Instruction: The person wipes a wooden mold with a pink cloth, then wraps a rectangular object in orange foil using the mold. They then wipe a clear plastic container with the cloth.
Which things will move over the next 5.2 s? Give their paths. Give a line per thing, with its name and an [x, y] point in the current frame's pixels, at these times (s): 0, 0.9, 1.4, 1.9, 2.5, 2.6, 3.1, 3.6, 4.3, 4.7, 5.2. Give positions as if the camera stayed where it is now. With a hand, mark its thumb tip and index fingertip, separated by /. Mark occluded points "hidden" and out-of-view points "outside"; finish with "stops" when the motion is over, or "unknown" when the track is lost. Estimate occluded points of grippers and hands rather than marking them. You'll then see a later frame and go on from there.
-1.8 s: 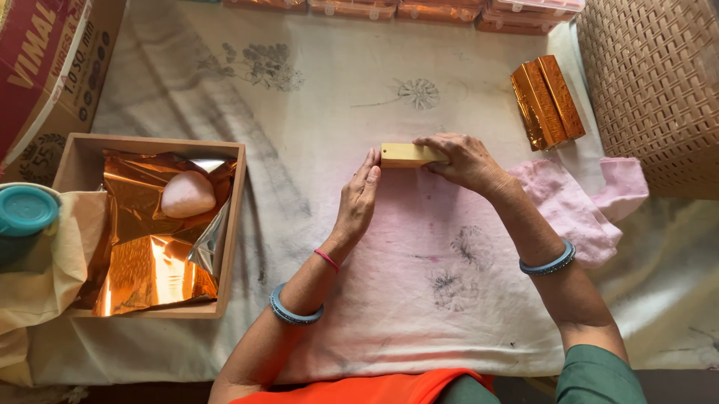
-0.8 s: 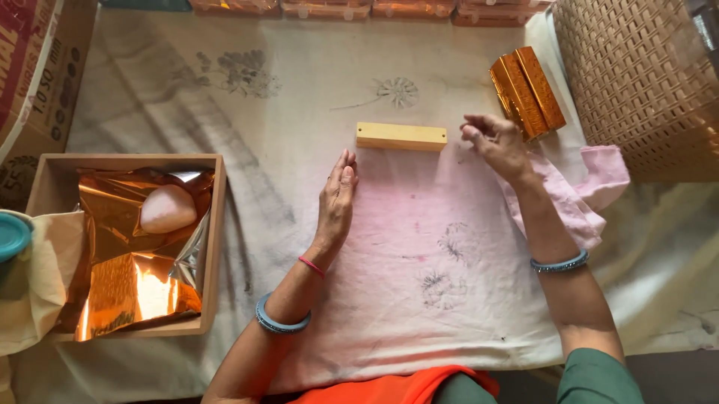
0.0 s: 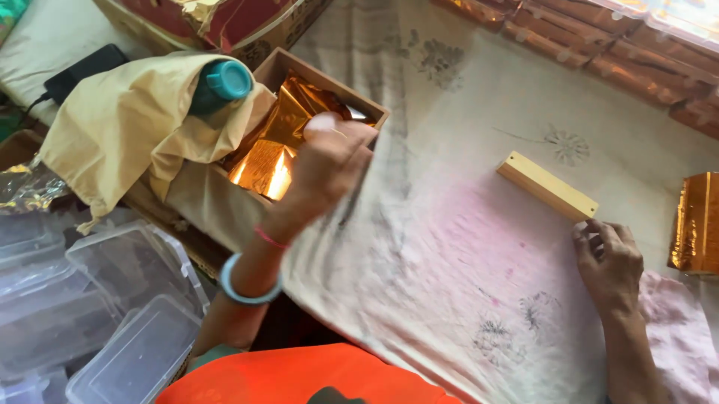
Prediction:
orange and silver foil sheet: [279, 146] [279, 146] [258, 144] [269, 137] [271, 139] [273, 138] [277, 143] [293, 138] [294, 172] [311, 158] [422, 130]
smooth pale pink stone: [320, 126] [320, 126] [320, 126] [320, 126] [320, 126] [320, 126] [320, 126] [317, 131] [313, 137] [290, 99] [308, 132]
left hand: [368, 154]/[372, 136] [227, 144]/[223, 127] [223, 146]/[218, 128] [244, 159]/[238, 140] [243, 160]/[246, 149] [242, 160]/[246, 147] [263, 167]/[259, 152] [261, 156]/[254, 156] [320, 140]/[305, 118] [311, 120]/[289, 88] [316, 144]/[302, 106]
right hand: [578, 231]/[589, 224] [254, 213]/[239, 177] [253, 191]/[253, 180] [278, 169]/[290, 164] [288, 155]/[286, 150] [291, 156]/[288, 151] [294, 162]/[301, 162] [318, 137]/[313, 144] [297, 211]/[296, 204] [340, 161]/[338, 168] [488, 114]/[480, 115]

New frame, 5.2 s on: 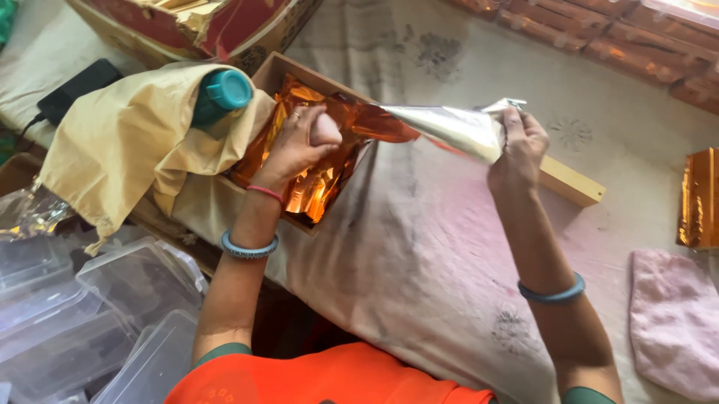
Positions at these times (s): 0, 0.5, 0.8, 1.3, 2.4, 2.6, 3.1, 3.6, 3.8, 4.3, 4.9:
stack of pale yellow wooden strips: [564, 181] [564, 181] [564, 181] [564, 181] [562, 171] [595, 180] [660, 198] stops
orange and silver foil sheet: [440, 127] [500, 216] [507, 259] [533, 255] [493, 221] [497, 223] [526, 212] [521, 204] [523, 213] [528, 211] [532, 203]
left hand: [332, 142]/[318, 103] [453, 132]/[456, 101] [551, 219]/[571, 171] [541, 213]/[549, 207] [477, 172]/[476, 174] [481, 171]/[482, 171] [507, 161]/[507, 157] [516, 160]/[507, 156] [513, 159]/[508, 154] [499, 189]/[497, 178] [497, 181]/[498, 179]
right hand: [510, 109]/[502, 111] [579, 199]/[576, 192] [584, 220]/[577, 211] [581, 226]/[582, 204] [568, 191]/[581, 161] [591, 199]/[612, 177] [574, 206]/[592, 186] [529, 205]/[536, 182] [518, 198]/[528, 176] [515, 195]/[537, 164] [510, 196]/[528, 170]

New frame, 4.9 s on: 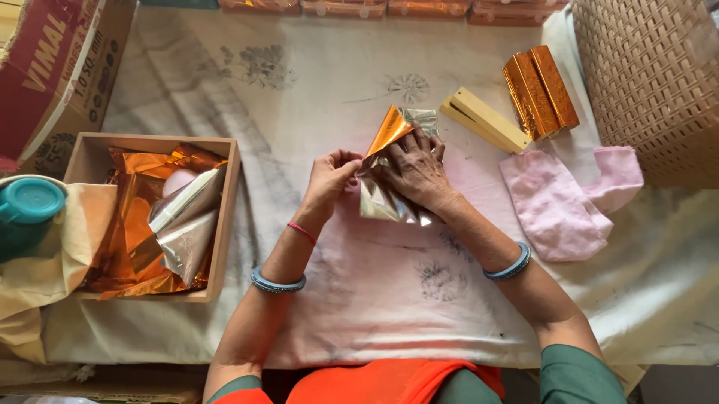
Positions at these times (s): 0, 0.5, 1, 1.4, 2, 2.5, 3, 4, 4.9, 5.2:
stack of pale yellow wooden strips: [485, 120] [485, 120] [485, 120] [485, 120] [485, 120] [477, 118] [475, 118] [380, 137] [387, 134] [388, 135]
left hand: [361, 164]/[362, 161] [417, 171]/[415, 158] [397, 155]/[388, 132] [399, 157]/[390, 133] [417, 181]/[397, 137] [420, 185]/[402, 139] [419, 184]/[403, 139] [396, 177]/[400, 154] [401, 214]/[397, 176] [391, 215]/[387, 192]
right hand: [379, 170]/[383, 141] [379, 184]/[377, 151] [383, 180]/[388, 141] [389, 190]/[395, 152] [478, 140]/[488, 109] [471, 135]/[481, 102] [470, 134]/[480, 103] [386, 151]/[374, 123] [394, 146]/[385, 119] [392, 146]/[384, 119]

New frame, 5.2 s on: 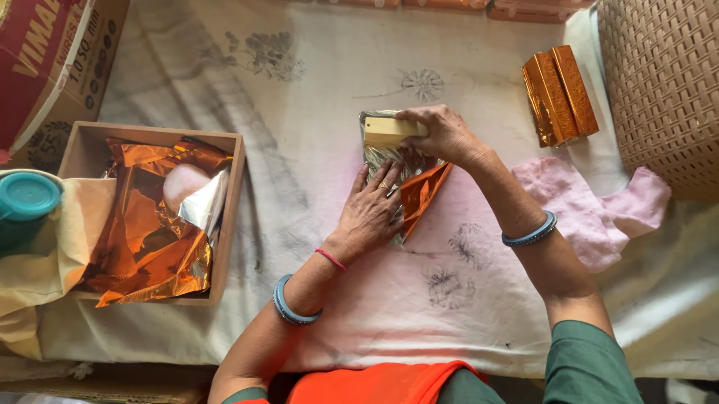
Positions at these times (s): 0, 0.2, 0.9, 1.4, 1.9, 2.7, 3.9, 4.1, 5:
stack of pale yellow wooden strips: [401, 132] [401, 131] [404, 143] [405, 145] [420, 145] [405, 148] stops
left hand: [400, 217]/[396, 192] [402, 217]/[396, 190] [407, 216]/[407, 180] [409, 217]/[407, 176] [415, 220]/[412, 175] [410, 218]/[411, 176] [412, 220]/[413, 175] [408, 219]/[407, 179] [402, 222]/[404, 183]
right hand: [404, 144]/[398, 115] [402, 143]/[398, 114] [411, 151]/[397, 126] [409, 150]/[399, 118] [443, 184]/[432, 173] [426, 155]/[413, 131] [420, 158]/[409, 132] [420, 159]/[411, 133] [412, 159]/[409, 134]

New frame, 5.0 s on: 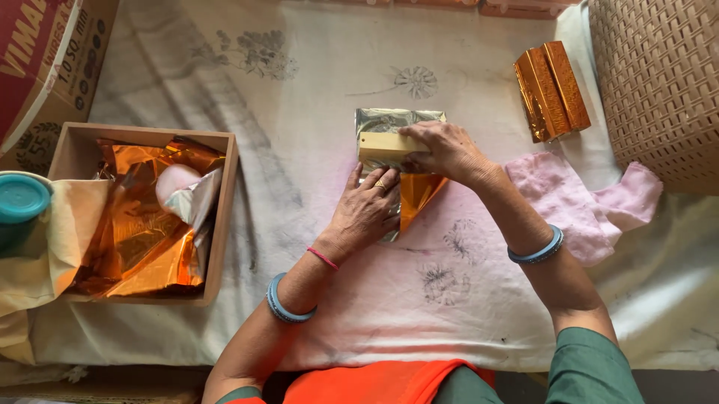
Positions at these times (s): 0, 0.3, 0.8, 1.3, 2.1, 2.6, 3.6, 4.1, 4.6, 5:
orange and silver foil sheet: [402, 173] [404, 172] [406, 172] [406, 173] [414, 173] [400, 179] [428, 165] [424, 166] [431, 173] [423, 178]
left hand: [397, 219]/[398, 181] [404, 226]/[398, 186] [405, 227]/[403, 181] [407, 227]/[402, 181] [402, 179]/[400, 139] [386, 160]/[382, 158] [399, 155]/[399, 143] [399, 155]/[398, 143] [399, 158]/[400, 147] [417, 183]/[414, 168]
right hand: [406, 157]/[403, 131] [410, 157]/[402, 130] [415, 120]/[418, 93] [415, 121]/[412, 114] [414, 156]/[415, 147] [418, 168]/[410, 148] [465, 134]/[463, 128] [446, 148]/[443, 128] [429, 154]/[427, 137] [433, 164]/[427, 144]

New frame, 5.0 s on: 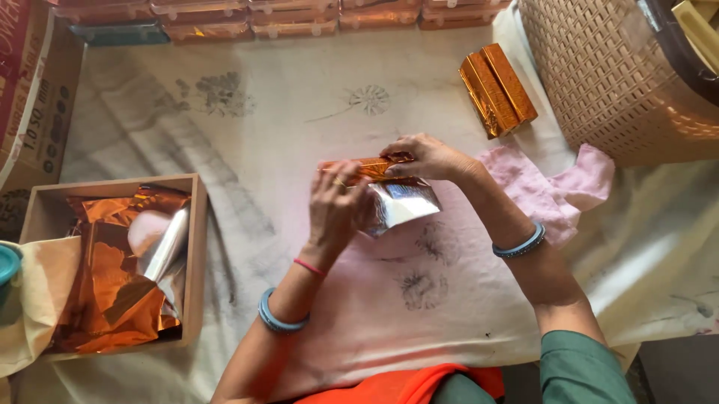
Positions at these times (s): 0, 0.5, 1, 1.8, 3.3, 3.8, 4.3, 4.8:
orange and silver foil sheet: [382, 189] [369, 181] [370, 185] [370, 184] [376, 190] [376, 188] [366, 179] [366, 192]
left hand: [375, 194]/[369, 180] [376, 235]/[382, 225] [387, 234]/[377, 226] [395, 237]/[388, 203] [345, 181]/[339, 157] [342, 184]/[340, 161] [337, 184]/[325, 152] [331, 193]/[339, 155]
right hand: [389, 174]/[383, 156] [393, 169]/[388, 148] [392, 176]/[390, 149] [392, 178]/[391, 151] [410, 176]/[401, 148] [398, 179]/[392, 146] [376, 180]/[359, 154] [377, 187]/[361, 165]

